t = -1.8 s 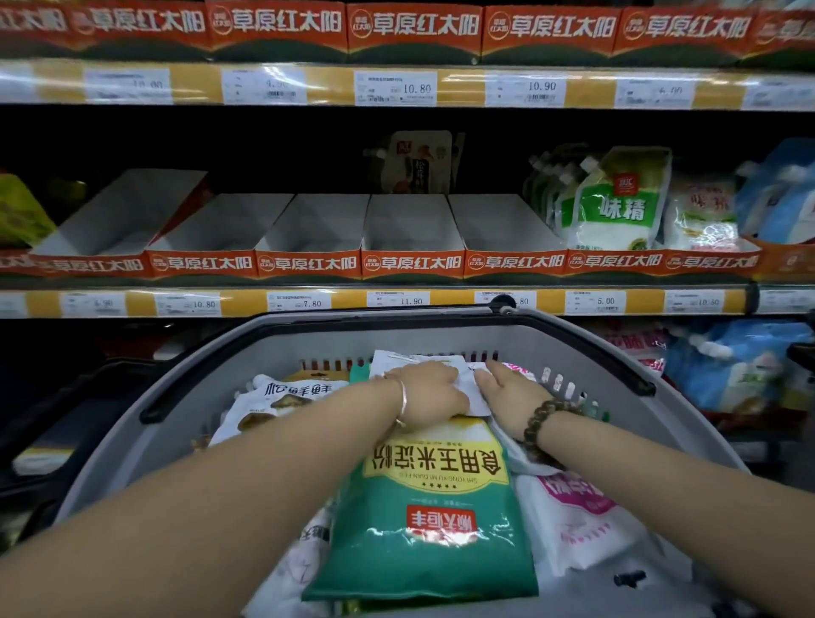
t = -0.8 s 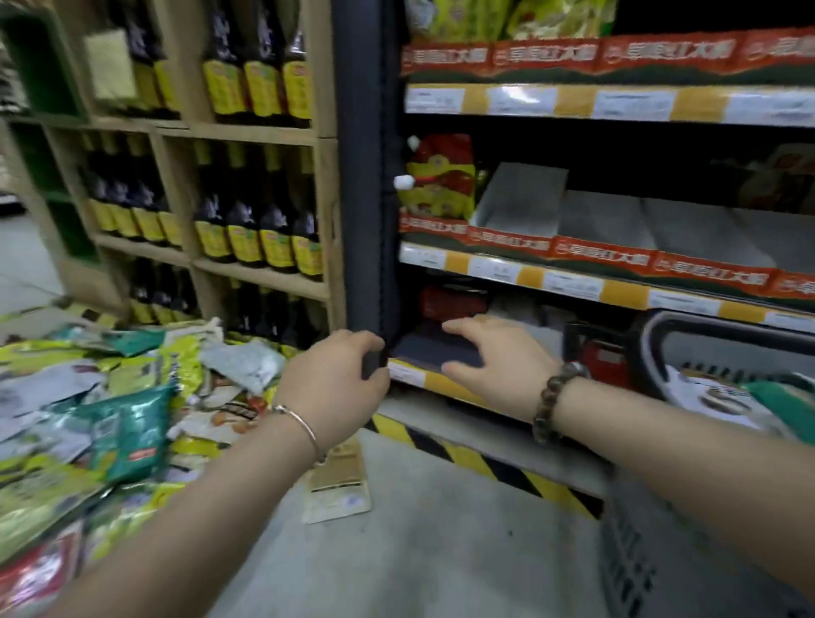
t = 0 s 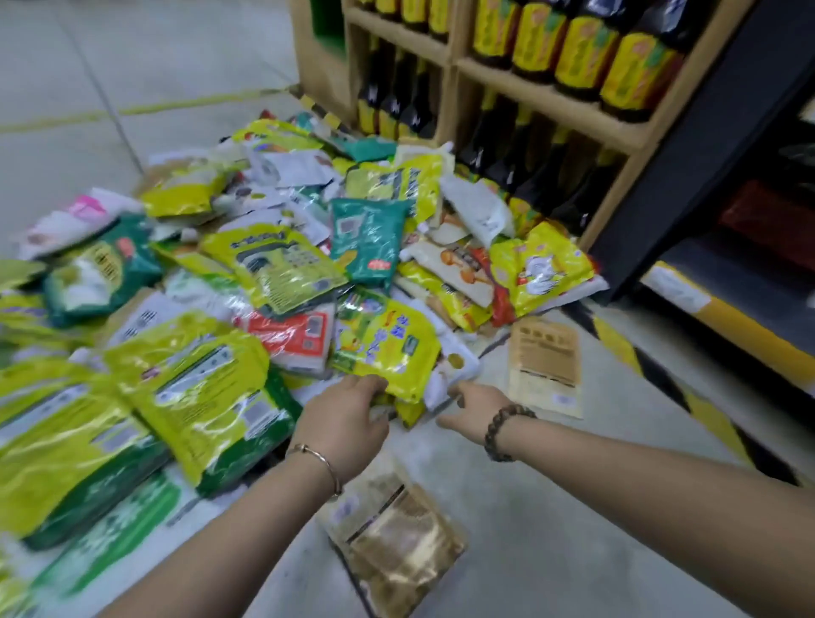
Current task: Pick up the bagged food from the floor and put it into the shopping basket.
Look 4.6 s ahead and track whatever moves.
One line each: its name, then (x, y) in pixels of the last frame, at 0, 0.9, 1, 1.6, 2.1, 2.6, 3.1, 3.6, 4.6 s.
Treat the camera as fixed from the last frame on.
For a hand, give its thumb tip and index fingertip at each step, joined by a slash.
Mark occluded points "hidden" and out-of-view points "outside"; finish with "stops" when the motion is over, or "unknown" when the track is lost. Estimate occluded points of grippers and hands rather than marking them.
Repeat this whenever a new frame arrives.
tan seasoning packet: (392, 538) (403, 456) (407, 456) (417, 438) (415, 438) (363, 441) hidden hidden hidden
tan seasoning packet: (545, 366) (545, 366) (545, 366) (537, 364) (521, 377) (432, 443) (248, 480) (217, 514) (384, 398)
white mushroom seasoning pouch: hidden (317, 436) (317, 436) (317, 436) (317, 436) (317, 436) (317, 436) (325, 477) (485, 401)
left hand: (388, 403)/(387, 368) (395, 475)/(383, 452) (411, 482)/(410, 464) (416, 449)/(418, 444) (410, 449)/(415, 443) (399, 427)/(406, 446) (252, 490)/(246, 480) (222, 522)/(213, 508) (380, 411)/(377, 396)
right hand: (434, 416)/(451, 392) (421, 429)/(419, 423) (423, 426)/(422, 422) (530, 364)/(581, 365) (534, 378)/(537, 375) (448, 440)/(449, 424) (319, 418)/(316, 371) (303, 436)/(316, 397) (490, 395)/(501, 391)

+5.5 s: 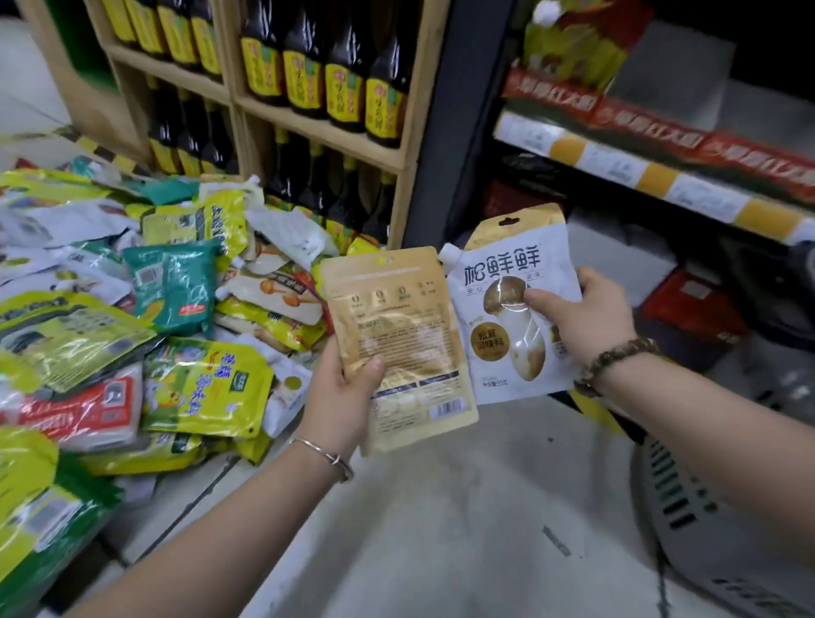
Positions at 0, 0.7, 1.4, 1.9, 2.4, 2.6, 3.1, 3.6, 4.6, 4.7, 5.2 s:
tan seasoning packet: (399, 347) outside outside outside outside outside outside outside hidden hidden hidden
white mushroom seasoning pouch: (516, 306) outside outside outside outside outside outside stops
left hand: (381, 355)/(375, 324) outside outside outside outside outside outside (634, 199)/(640, 167) (269, 317)/(273, 297) (265, 317)/(270, 298) (268, 336)/(270, 317)
right hand: (534, 283)/(546, 279) outside outside outside outside outside outside (667, 191)/(672, 162) (346, 295)/(354, 309) (357, 291)/(356, 294) (367, 269)/(374, 285)

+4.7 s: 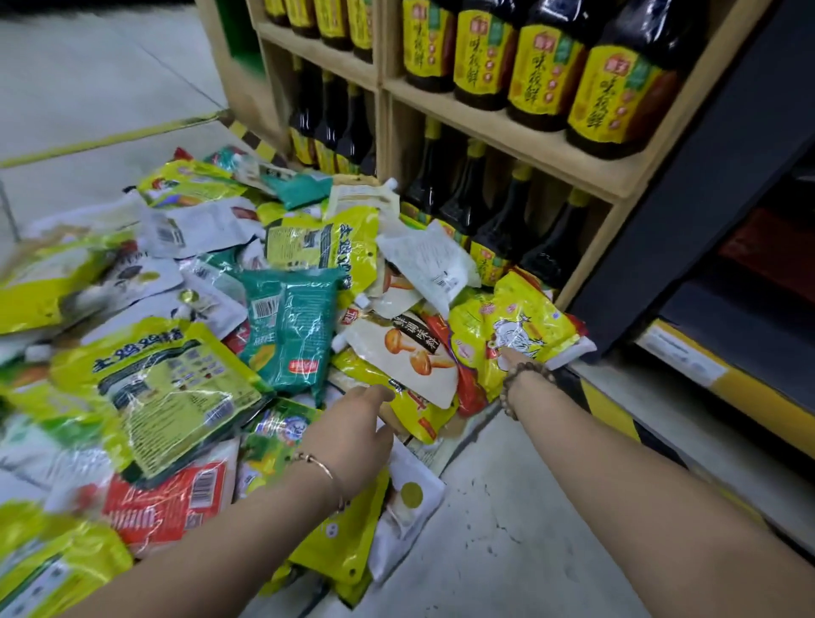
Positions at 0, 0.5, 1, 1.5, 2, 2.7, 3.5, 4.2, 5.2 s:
yellow and red bag with rooster picture: (512, 331) (517, 341) (437, 481) (398, 485) (409, 435) (462, 451) outside hidden hidden
white and pink starch bag: (572, 350) (572, 350) (572, 350) (523, 344) (516, 341) (609, 385) outside hidden hidden
left hand: (388, 410)/(396, 375) (388, 437)/(393, 408) (440, 495)/(407, 445) (396, 487)/(382, 449) (407, 448)/(395, 416) (472, 428)/(450, 397) outside unknown
right hand: (503, 351)/(503, 359) (526, 328)/(526, 343) (456, 443)/(446, 416) (518, 355)/(514, 369) (511, 324)/(512, 342) (644, 353)/(642, 356) unknown

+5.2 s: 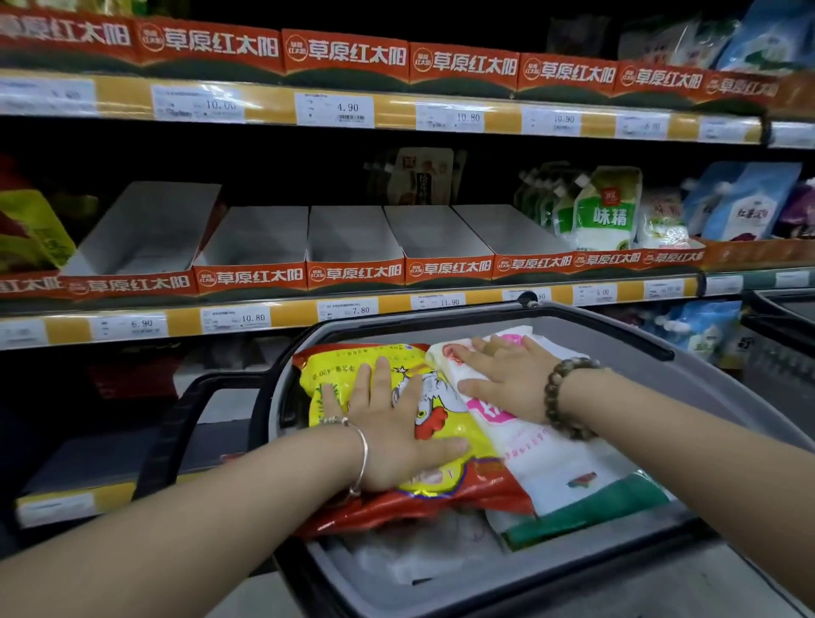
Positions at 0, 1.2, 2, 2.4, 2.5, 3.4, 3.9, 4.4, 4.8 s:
yellow and red bag with rooster picture: (395, 431) (222, 452) stops
left hand: (463, 446)/(420, 368) outside outside outside outside unknown
right hand: (457, 383)/(449, 343) outside outside outside outside outside outside outside outside

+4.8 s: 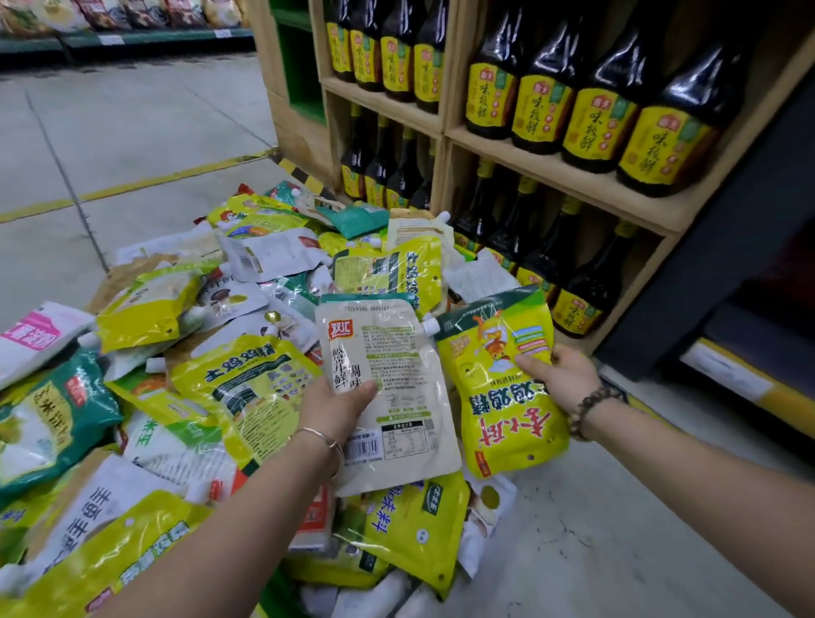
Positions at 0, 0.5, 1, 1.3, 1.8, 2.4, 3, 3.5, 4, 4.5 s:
cream spouted seasoning pouch: (386, 392) (536, 387) outside outside hidden hidden hidden hidden hidden hidden
yellow chicken bouillon bag with green edge: (504, 380) (712, 398) outside hidden hidden hidden hidden hidden hidden hidden
left hand: (376, 386)/(371, 375) (531, 377)/(519, 362) outside outside unknown
right hand: (512, 355)/(519, 356) (742, 367)/(767, 363) outside unknown

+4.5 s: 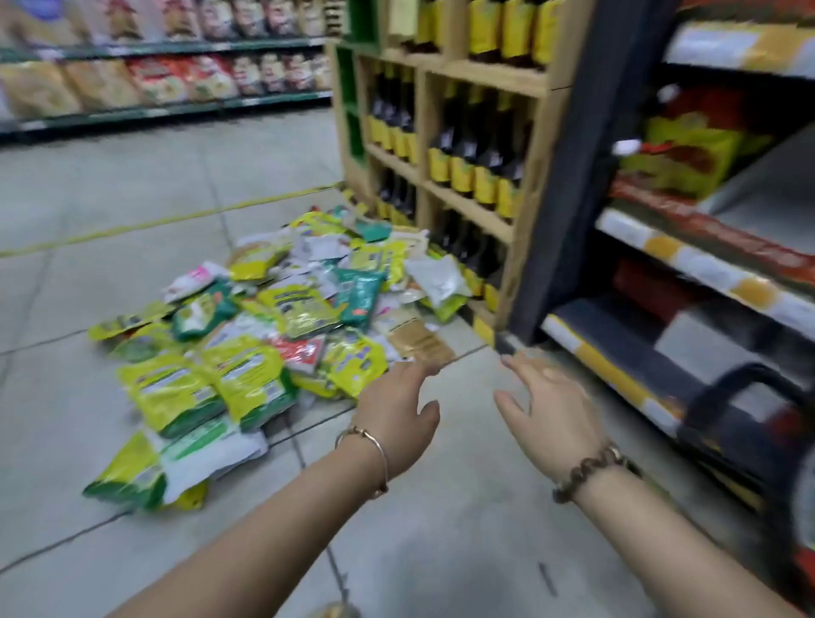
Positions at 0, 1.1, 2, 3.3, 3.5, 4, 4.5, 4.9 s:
yellow and green spouted pouch: (169, 392) (168, 388) (183, 381) (695, 349) outside hidden hidden hidden
yellow and green spouted pouch: (250, 380) (230, 368) (243, 359) outside outside hidden hidden hidden
left hand: (427, 395)/(431, 358) (165, 402)/(133, 408) (194, 390)/(170, 386) (596, 375)/(598, 340) (769, 437)/(790, 400) outside outside outside
right hand: (487, 386)/(491, 349) (265, 378)/(291, 368) (275, 367)/(295, 363) outside outside unknown

